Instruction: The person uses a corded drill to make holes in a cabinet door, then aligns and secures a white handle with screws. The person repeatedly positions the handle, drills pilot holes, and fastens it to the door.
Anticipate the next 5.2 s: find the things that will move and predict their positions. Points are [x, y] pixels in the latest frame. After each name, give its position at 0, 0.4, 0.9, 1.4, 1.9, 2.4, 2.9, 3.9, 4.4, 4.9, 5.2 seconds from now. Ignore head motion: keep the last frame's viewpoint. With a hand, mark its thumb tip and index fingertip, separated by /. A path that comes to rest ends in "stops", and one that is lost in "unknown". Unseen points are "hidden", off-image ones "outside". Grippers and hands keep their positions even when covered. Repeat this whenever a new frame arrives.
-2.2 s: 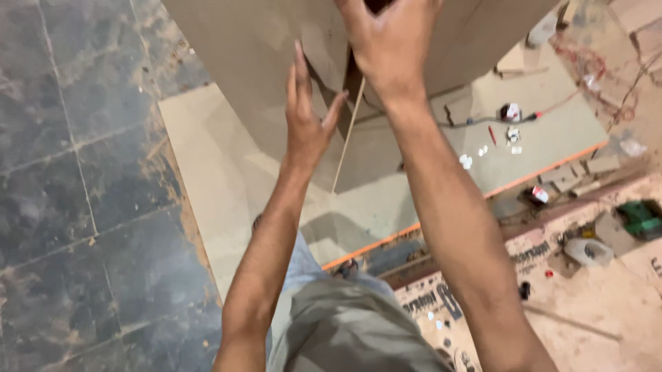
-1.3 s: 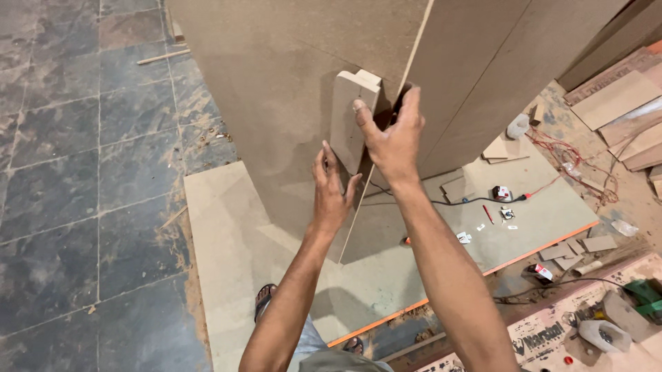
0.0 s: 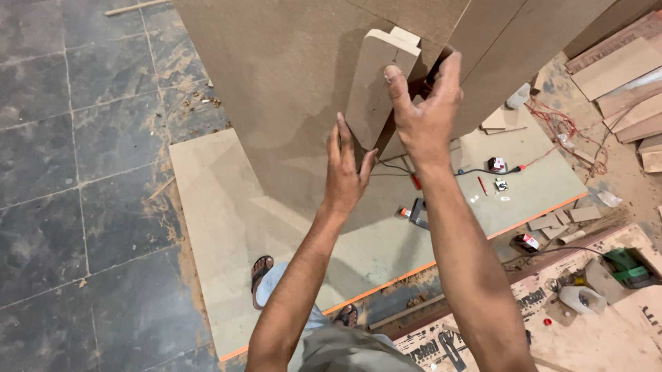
brown MDF cabinet door: [300, 88] [300, 88] [300, 88] [300, 88] [300, 88] [300, 88] [300, 88] [318, 101] [363, 36] [348, 23] [348, 32]
rounded wooden handle: [380, 86] [383, 83] [384, 90] [378, 105] [379, 100] [381, 88] [386, 73] [391, 62] [392, 54] [373, 60] [367, 63]
left hand: [375, 152]/[339, 115] [374, 152]/[340, 113] [378, 154]/[341, 114] [378, 155]/[349, 119] [380, 155]/[348, 118] [386, 154]/[343, 115] [434, 124]/[383, 95] [422, 90]/[383, 87] [396, 98]/[370, 89] [400, 88]/[366, 79] [404, 87]/[363, 79]
right hand: [390, 67]/[421, 47] [392, 68]/[425, 50] [397, 67]/[431, 52] [398, 74]/[416, 76] [400, 76]/[413, 67] [402, 65]/[432, 51] [394, 65]/[423, 46] [390, 61]/[429, 44] [402, 89]/[434, 50] [415, 87]/[426, 55] [413, 83]/[418, 62]

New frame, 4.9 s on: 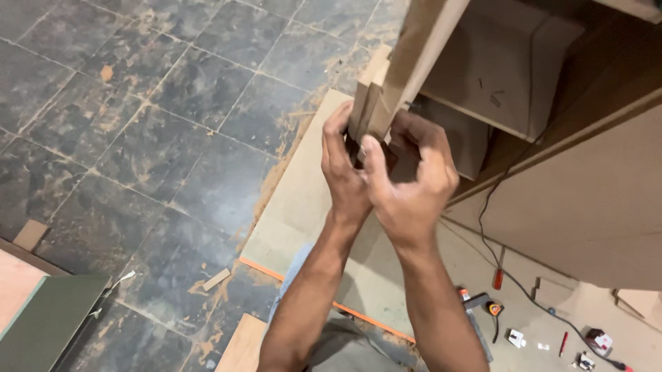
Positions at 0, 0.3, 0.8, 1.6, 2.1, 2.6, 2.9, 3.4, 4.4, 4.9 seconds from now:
brown MDF cabinet door: [414, 57] [411, 64] [471, 80] [444, 116] [462, 124] [486, 80] [410, 58] [377, 53] [307, 66] [360, 76]
rounded wooden handle: [368, 93] [366, 93] [390, 113] [403, 146] [410, 146] [401, 93] [376, 67] hidden hidden hidden
green corded drill: hidden hidden hidden hidden hidden hidden hidden hidden outside [623, 74]
dark metal screw: [408, 104] [407, 103] hidden hidden hidden hidden hidden [434, 70] stops
left hand: [381, 135]/[352, 105] [392, 139]/[351, 105] [400, 157]/[360, 117] [402, 225]/[359, 144] [413, 224]/[366, 141] [423, 133]/[380, 97] [400, 105]/[365, 83] [377, 109]/[339, 78] [358, 149]/[336, 138] [375, 138]/[349, 114]
right hand: [372, 138]/[402, 117] [377, 134]/[395, 119] [402, 153]/[423, 148] [429, 218]/[452, 215] [445, 221]/[463, 221] [411, 133]/[431, 129] [388, 109]/[406, 92] [373, 122]/[397, 106] outside [621, 82]/[618, 78]

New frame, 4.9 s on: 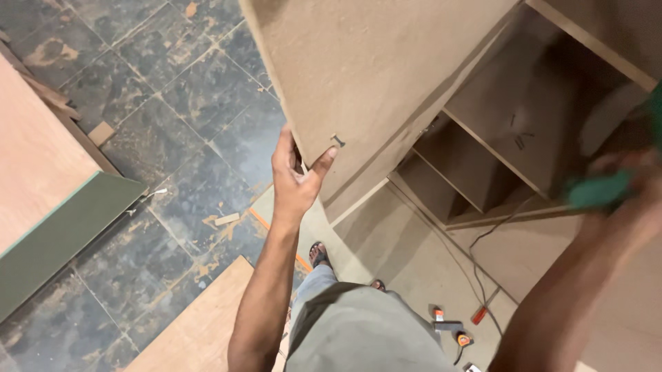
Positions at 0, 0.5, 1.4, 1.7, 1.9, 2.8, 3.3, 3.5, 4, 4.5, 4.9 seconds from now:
brown MDF cabinet door: [367, 83] [375, 102] [369, 90] [374, 52] [395, 27] [412, 19] [399, 6] [408, 7] [391, 5] [381, 15] [369, 29]
rounded wooden handle: hidden hidden hidden hidden hidden [297, 135] [288, 140] [293, 141] [285, 136] [278, 130] hidden
green corded drill: [636, 160] [469, 272] [436, 260] [446, 263] [455, 268] [472, 272] [451, 262] [450, 256] [448, 250] [431, 248] [432, 240]
dark metal screw: [337, 141] [337, 141] [333, 140] [334, 145] [351, 151] [371, 176] [351, 161] [353, 155] [344, 149] [334, 140] [327, 137]
left hand: [334, 151]/[315, 121] [331, 151]/[311, 118] [332, 152]/[308, 117] [330, 154]/[307, 123] [333, 155]/[309, 123] [321, 166]/[293, 122] [323, 160]/[296, 124] [325, 158]/[299, 121] [321, 156]/[294, 119] [316, 151]/[285, 113] [315, 148]/[287, 113]
right hand: [630, 169]/[629, 163] [452, 324]/[456, 296] [442, 304]/[470, 244] [451, 294]/[475, 239] [470, 286]/[474, 245] [512, 270]/[506, 253] [474, 263]/[466, 242] [476, 255]/[469, 231] [475, 252]/[469, 223] [454, 251]/[454, 218] [438, 250]/[442, 214]

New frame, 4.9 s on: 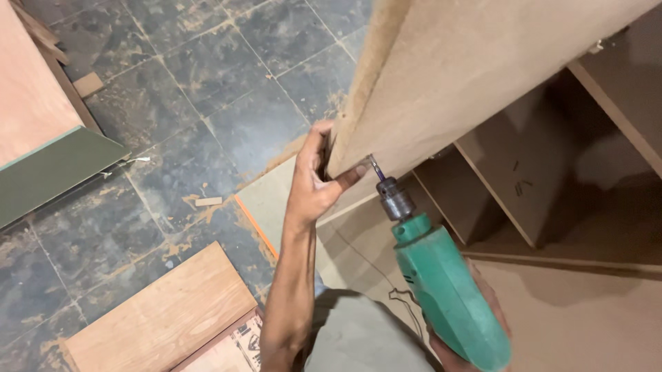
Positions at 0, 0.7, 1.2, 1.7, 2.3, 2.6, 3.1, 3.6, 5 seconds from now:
brown MDF cabinet door: [465, 72] [458, 83] [461, 74] [468, 71] [454, 78] [461, 82] [421, 96] [491, 162] [475, 151]
rounded wooden handle: hidden hidden hidden hidden hidden hidden [335, 125] [403, 182] [473, 204]
green corded drill: [445, 284] [447, 291] [443, 291] [437, 289] [442, 288] [447, 295] [462, 286] [469, 281] [481, 270]
dark metal screw: [370, 157] [367, 152] [366, 156] [367, 159] [364, 157] [368, 161] [359, 168] stops
left hand: [366, 170]/[350, 128] [364, 166]/[351, 126] [361, 170]/[350, 133] [362, 174]/[346, 137] [359, 170]/[344, 133] [359, 170]/[344, 131] [365, 160]/[347, 120] [386, 217]/[391, 163] [437, 251]/[456, 202]
right hand: [450, 295]/[459, 261] [441, 305]/[458, 268] [442, 301]/[463, 266] [441, 302]/[463, 264] [435, 308]/[461, 270] [430, 314]/[456, 274] [442, 344]/[446, 303] [439, 300]/[447, 275] [444, 272]/[448, 269]

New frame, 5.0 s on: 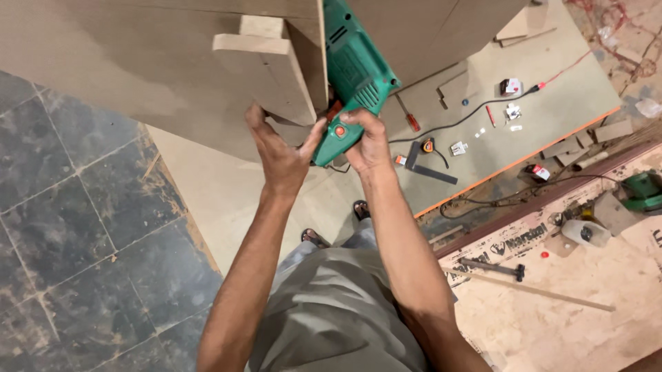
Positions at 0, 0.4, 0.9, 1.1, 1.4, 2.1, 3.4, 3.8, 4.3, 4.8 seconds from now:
brown MDF cabinet door: [197, 62] [217, 57] [219, 50] [222, 48] [191, 46] [198, 78] [141, 180] [146, 201] [169, 210] [169, 210]
rounded wooden handle: [269, 74] [271, 70] [275, 66] [279, 62] [298, 71] [290, 76] hidden hidden hidden hidden
green corded drill: [354, 72] [361, 73] [360, 67] [363, 63] [367, 75] [366, 77] [370, 112] [373, 112] [381, 116] [402, 129]
left hand: [323, 123]/[262, 97] [321, 121]/[266, 94] [327, 121]/[267, 93] [328, 121]/[270, 93] [332, 124]/[276, 95] [334, 129]/[269, 102] [323, 214]/[311, 215] [245, 250]/[235, 251] [280, 210]/[275, 207] [255, 51]/[240, 51]
right hand: [349, 116]/[347, 108] [356, 115]/[350, 103] [355, 110]/[349, 97] [357, 107]/[351, 97] [362, 108]/[356, 101] [362, 111]/[358, 103] [401, 150]/[370, 138] [400, 144]/[373, 133] [402, 150]/[381, 139] [423, 163]/[401, 151]

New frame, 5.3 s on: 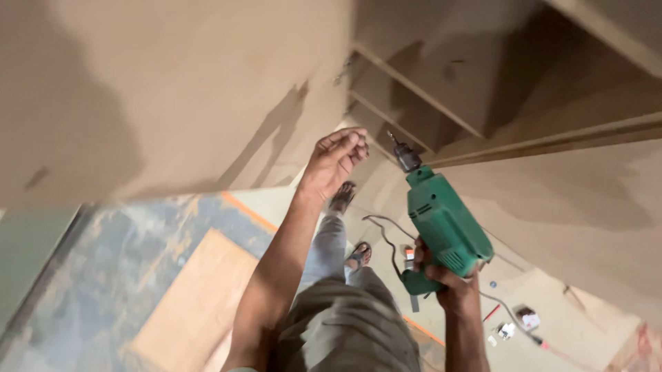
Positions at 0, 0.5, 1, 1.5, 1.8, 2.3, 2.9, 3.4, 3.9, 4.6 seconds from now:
brown MDF cabinet door: [186, 98] [186, 98] [186, 98] [186, 98] [186, 98] [271, 117] [272, 120] [272, 120] [272, 120] [275, 111]
green corded drill: [445, 222] [349, 267] [359, 272] [326, 254] [330, 253] [335, 249] [325, 251] [322, 249] [321, 249] [316, 242]
dark metal screw: [366, 148] [241, 202] [251, 216] [240, 172] [246, 163] [251, 160] [241, 176] [240, 173] [238, 171] [228, 164]
left hand: [353, 138]/[361, 134] [228, 195]/[240, 196] [238, 211]/[247, 213] [243, 178]/[256, 179] [231, 180]/[218, 182] [219, 169]/[165, 147] [235, 179]/[247, 170] [242, 172]/[254, 167] [240, 173]/[252, 168] [217, 174]/[203, 155]
right hand: [429, 271]/[427, 237] [361, 322]/[348, 285] [367, 323]/[356, 294] [332, 291]/[340, 247] [329, 297]/[342, 246] [333, 293]/[338, 261] [329, 291]/[336, 243] [326, 288]/[334, 241] [328, 287]/[336, 239] [325, 277]/[327, 226]

